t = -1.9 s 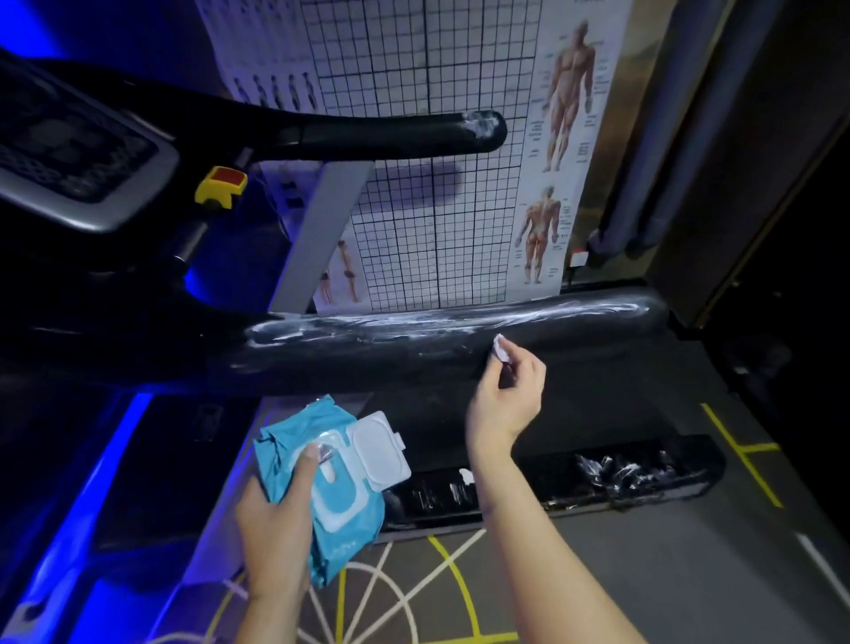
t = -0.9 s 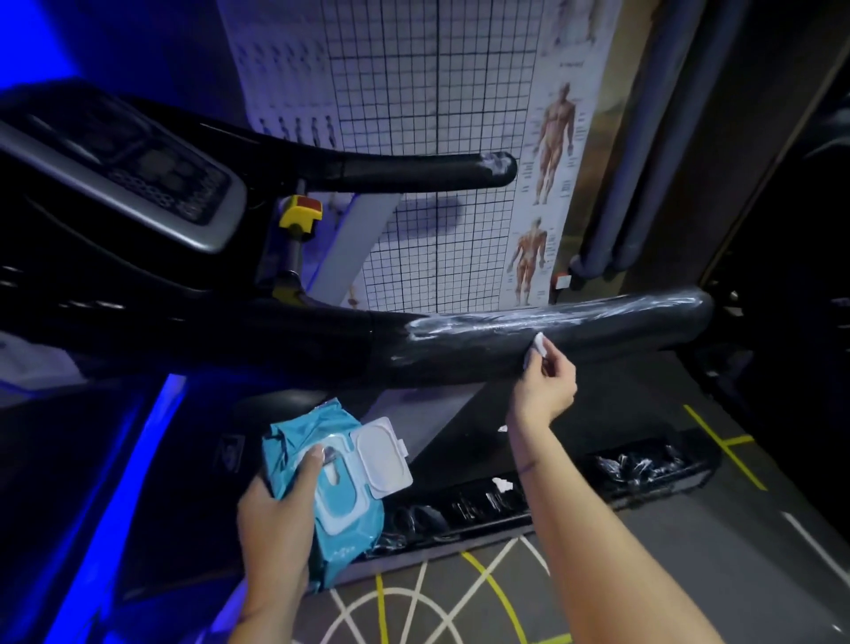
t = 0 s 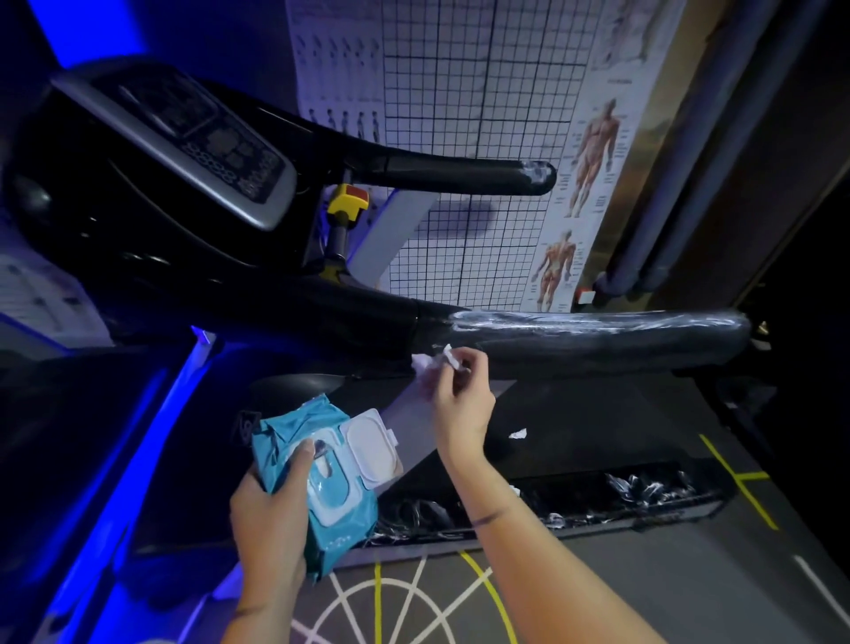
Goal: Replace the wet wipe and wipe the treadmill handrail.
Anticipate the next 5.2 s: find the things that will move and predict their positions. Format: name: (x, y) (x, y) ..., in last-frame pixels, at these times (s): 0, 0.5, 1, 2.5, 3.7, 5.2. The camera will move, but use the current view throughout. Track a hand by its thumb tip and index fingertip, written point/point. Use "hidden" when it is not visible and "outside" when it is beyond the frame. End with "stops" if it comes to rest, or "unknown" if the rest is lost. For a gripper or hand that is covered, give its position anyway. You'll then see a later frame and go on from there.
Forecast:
teal wet wipe pack with white flip lid: (327, 482) (324, 477) (331, 471) (420, 451) (504, 452) (587, 436)
small wadded white wipe: (436, 361) (433, 348) (464, 341) (520, 351) (541, 362) (732, 341)
left hand: (309, 445)/(300, 450) (307, 442)/(296, 445) (316, 433)/(304, 440) (409, 418)/(400, 423) (493, 421)/(485, 428) (567, 405)/(561, 413)
right hand: (450, 364)/(450, 361) (431, 358)/(442, 350) (465, 357)/(464, 343) (513, 366)/(515, 348) (535, 371)/(534, 355) (733, 348)/(732, 342)

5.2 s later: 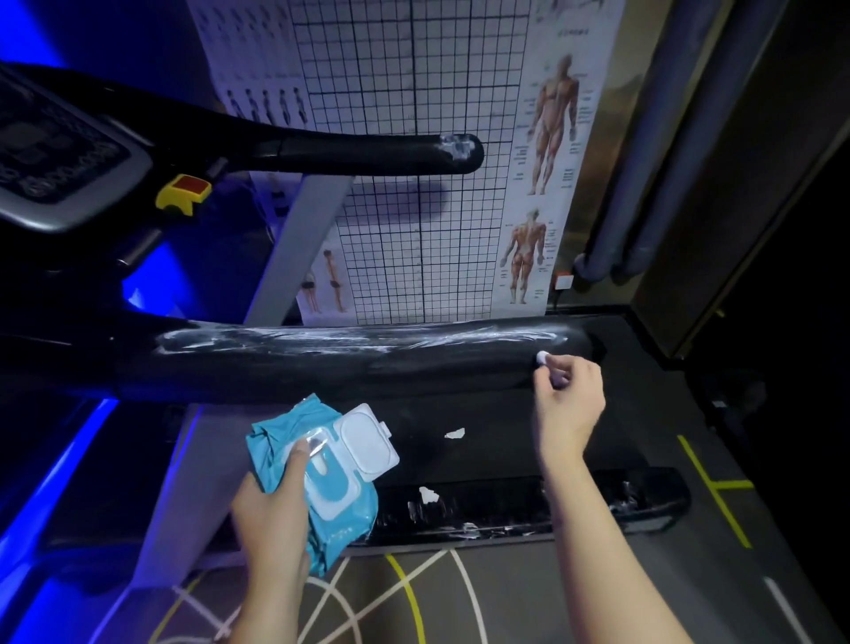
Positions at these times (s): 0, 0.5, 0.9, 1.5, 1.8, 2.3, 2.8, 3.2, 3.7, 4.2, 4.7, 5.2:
teal wet wipe pack with white flip lid: (323, 481) (375, 479) (383, 480) (392, 482) (390, 481) (386, 484) (396, 487) (397, 491) (398, 485) (377, 500) (339, 498) (351, 500)
small wadded white wipe: (546, 361) (505, 360) (584, 332) (584, 347) (522, 335) (585, 326) (442, 353) (585, 325) (454, 336) (518, 359) (508, 349) (427, 368)
left hand: (302, 443)/(297, 451) (357, 442)/(353, 443) (366, 441)/(358, 439) (376, 443)/(368, 444) (376, 443)/(370, 443) (369, 446)/(361, 448) (380, 450)/(374, 451) (382, 455)/(377, 458) (381, 446)/(374, 445) (361, 459)/(354, 463) (315, 463)/(314, 466) (324, 460)/(324, 463)
right hand: (547, 370)/(544, 363) (503, 369)/(503, 356) (588, 333)/(585, 328) (590, 343)/(590, 346) (528, 342)/(526, 336) (588, 331)/(586, 320) (453, 375)/(443, 350) (592, 329)/(587, 316) (462, 356)/(454, 335) (521, 373)/(517, 356) (515, 367)/(513, 344) (435, 385)/(426, 364)

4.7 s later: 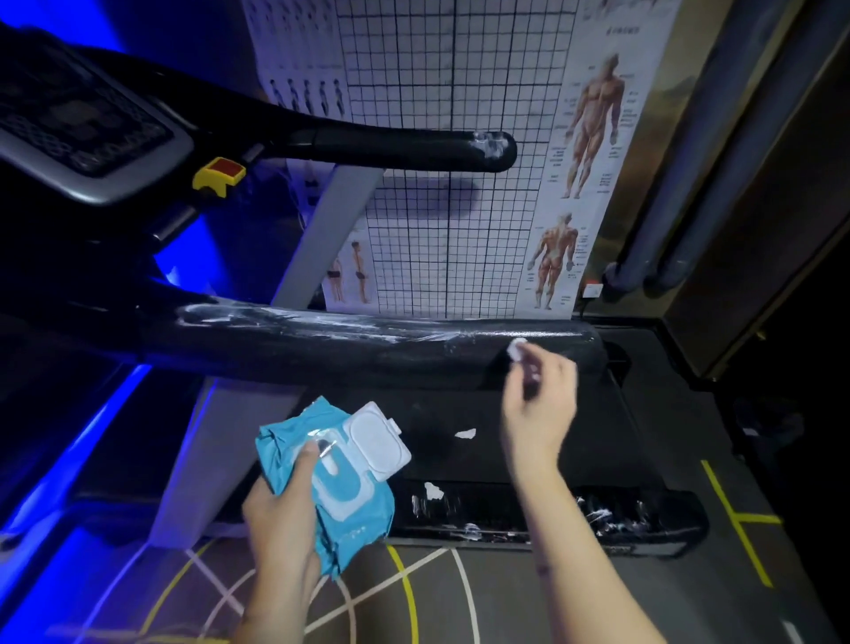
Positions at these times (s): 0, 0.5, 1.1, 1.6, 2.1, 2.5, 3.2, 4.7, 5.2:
teal wet wipe pack with white flip lid: (335, 482) (345, 485) (371, 489) (355, 473) (328, 468) (267, 456) (220, 447) (45, 459) (41, 459)
small wadded white wipe: (517, 351) (432, 362) (449, 363) (400, 336) (441, 335) (382, 332) (314, 335) (201, 314) (158, 310)
left hand: (314, 445)/(313, 448) (321, 442)/(322, 445) (351, 446)/(347, 443) (332, 434)/(329, 434) (300, 433)/(298, 433) (245, 420)/(244, 423) (210, 406)/(207, 405) (44, 416)/(43, 418) (39, 419)/(37, 418)
right hand: (523, 369)/(522, 346) (439, 380)/(432, 358) (456, 374)/(449, 366) (410, 349)/(403, 334) (445, 345)/(446, 328) (390, 342)/(388, 330) (320, 345)/(319, 344) (205, 326)/(203, 323) (166, 324)/(157, 316)

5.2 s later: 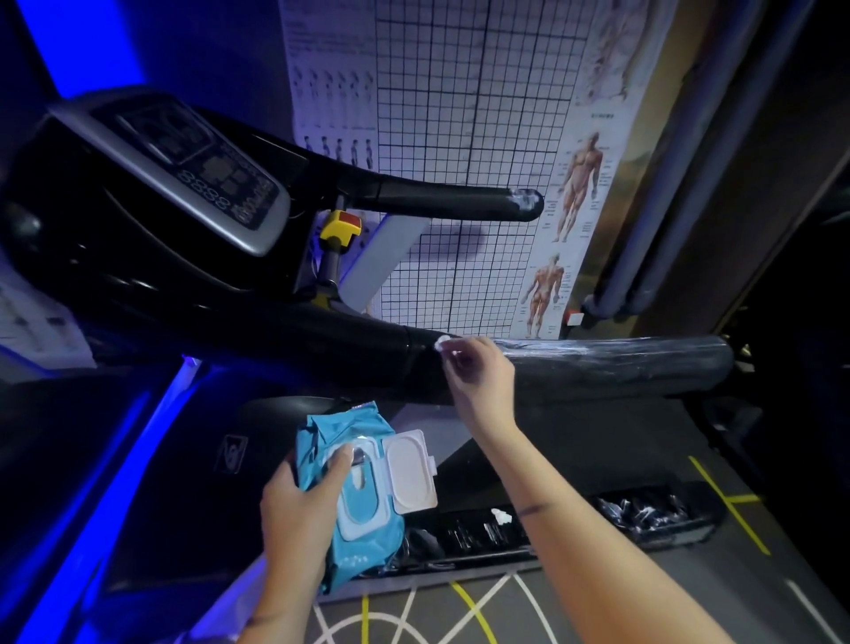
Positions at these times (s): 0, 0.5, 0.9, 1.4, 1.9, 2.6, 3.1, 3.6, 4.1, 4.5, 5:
teal wet wipe pack with white flip lid: (356, 493) (355, 491) (358, 492) (376, 491) (403, 479) (475, 481) (527, 481) (564, 467) (597, 473) (590, 488) (578, 511)
small wadded white wipe: (442, 344) (427, 343) (445, 346) (509, 338) (520, 346) (564, 347) (563, 345) (591, 352) (661, 330) (580, 352) (624, 465)
left hand: (347, 454)/(334, 455) (344, 450)/(333, 450) (349, 452)/(338, 452) (369, 451)/(357, 454) (398, 437)/(383, 442) (466, 446)/(454, 445) (512, 447)/(501, 447) (548, 433)/(535, 436) (578, 441)/(564, 441) (569, 454)/(558, 457) (553, 481)/(544, 482)
right hand: (450, 356)/(443, 349) (437, 351)/(427, 342) (449, 358)/(444, 343) (523, 348)/(514, 341) (537, 348)/(521, 345) (582, 347)/(571, 338) (585, 348)/(566, 351) (615, 361)/(601, 357) (675, 327)/(670, 330) (592, 360)/(589, 349) (626, 461)/(623, 463)

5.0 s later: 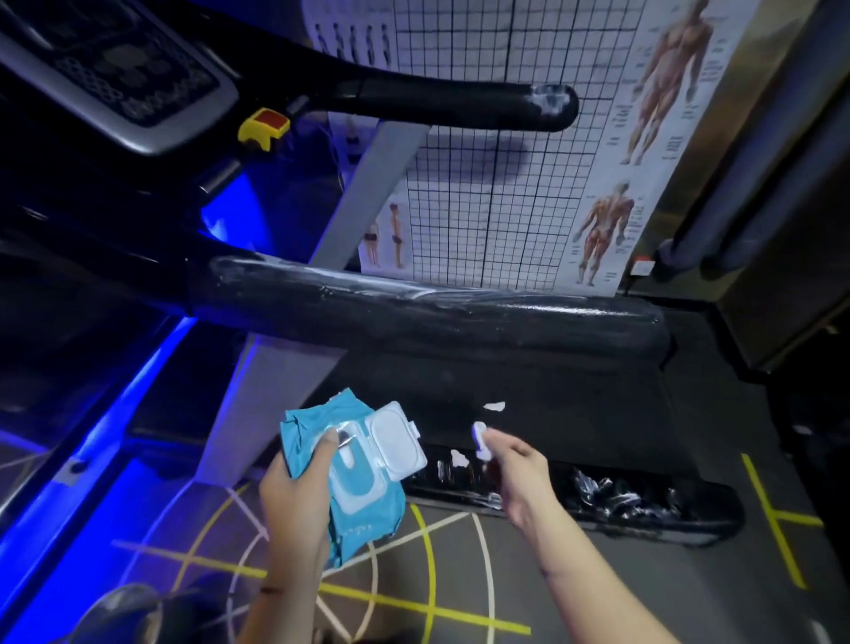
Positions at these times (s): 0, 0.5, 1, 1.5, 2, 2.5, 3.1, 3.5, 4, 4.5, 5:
teal wet wipe pack with white flip lid: (352, 474) (363, 496) (379, 488) (372, 510) (365, 521) (322, 530) (354, 498) (383, 487) (368, 494) (377, 492) (381, 499)
small wadded white wipe: (481, 441) (488, 390) (473, 406) (466, 413) stops
larger loose white wipe: hidden hidden hidden hidden (373, 482) (412, 440) (478, 408) (596, 334) (652, 329) (508, 340) (638, 337)
left hand: (331, 435)/(327, 435) (344, 455)/(342, 453) (359, 448)/(356, 447) (358, 461)/(358, 457) (352, 469)/(347, 469) (294, 489)/(291, 498) (325, 457)/(323, 461) (359, 442)/(356, 447) (347, 449)/(341, 458) (363, 443)/(357, 457) (365, 451)/(359, 462)
right hand: (479, 436)/(479, 438) (505, 415)/(503, 406) (446, 439)/(440, 442) (371, 494)/(369, 474) (379, 499)/(380, 506) (446, 413)/(441, 426) (482, 403)/(468, 389) (607, 328)/(604, 310) (620, 358)/(662, 325) (484, 380)/(504, 322) (601, 361)/(635, 319)

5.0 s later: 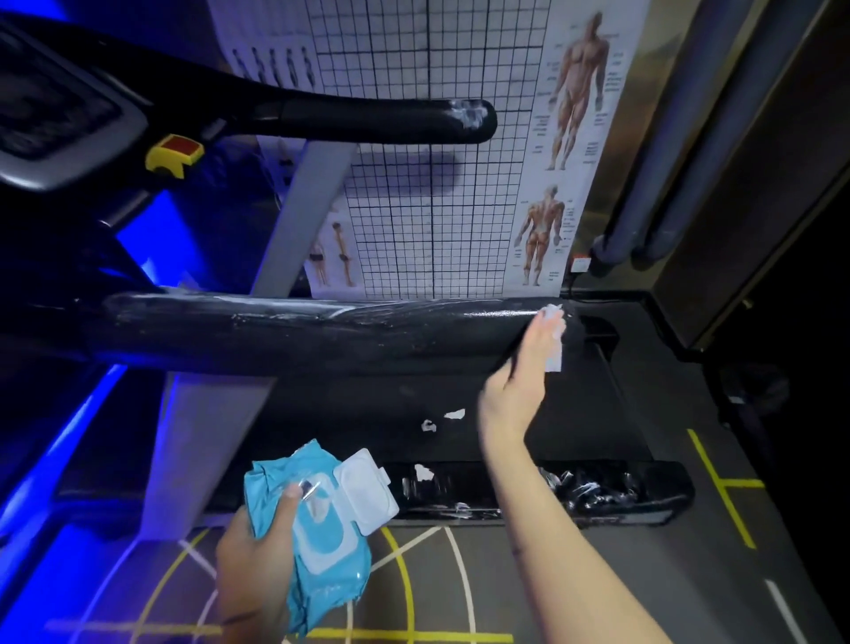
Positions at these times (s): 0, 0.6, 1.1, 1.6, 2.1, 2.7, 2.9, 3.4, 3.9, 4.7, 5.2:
teal wet wipe pack with white flip lid: (316, 531) (272, 523) (244, 492) (161, 503) (91, 492) (22, 503) (14, 510) (5, 510) (22, 517) (86, 496) (115, 479)
larger loose white wipe: (552, 333) (343, 345) (434, 319) (285, 327) (339, 338) (163, 335) (82, 324) (133, 345) (71, 313) (81, 294) (160, 299)
left hand: (296, 483)/(291, 495) (249, 474)/(249, 482) (212, 452)/(217, 452) (139, 457)/(139, 463) (79, 440)/(91, 449) outside/(30, 469) outside/(13, 482) outside/(10, 464) (11, 470)/(10, 485) (79, 448)/(78, 457) (104, 435)/(107, 439)
right hand: (523, 361)/(548, 316) (353, 408)/(327, 335) (404, 364)/(423, 315) (256, 382)/(270, 322) (308, 376)/(335, 329) (132, 360)/(147, 312) (64, 368)/(60, 304) (142, 347)/(150, 326) (85, 325)/(71, 299) (98, 313)/(80, 274) (168, 305)/(164, 292)

